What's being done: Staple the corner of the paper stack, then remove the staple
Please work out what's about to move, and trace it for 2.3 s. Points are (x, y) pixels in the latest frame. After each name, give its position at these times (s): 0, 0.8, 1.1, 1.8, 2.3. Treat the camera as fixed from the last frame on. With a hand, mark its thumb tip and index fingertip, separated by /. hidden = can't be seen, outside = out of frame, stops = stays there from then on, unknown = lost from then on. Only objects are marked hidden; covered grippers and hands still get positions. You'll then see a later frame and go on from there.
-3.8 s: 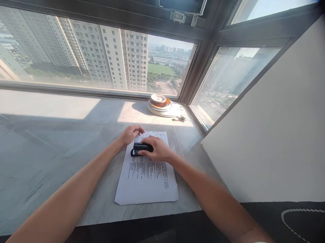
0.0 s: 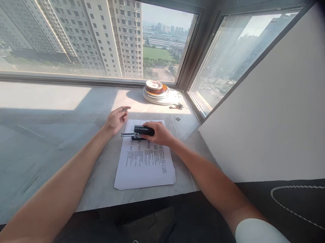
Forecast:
black stapler: (143, 132) (151, 123) (151, 123) (157, 124) (141, 132)
left hand: (127, 112)/(130, 110) (141, 122)/(142, 123) (142, 122)/(142, 123) (140, 127)/(143, 125) (131, 126)/(138, 116)
right hand: (142, 136)/(141, 130) (150, 127)/(151, 123) (150, 127)/(151, 123) (155, 127)/(155, 122) (138, 137)/(138, 129)

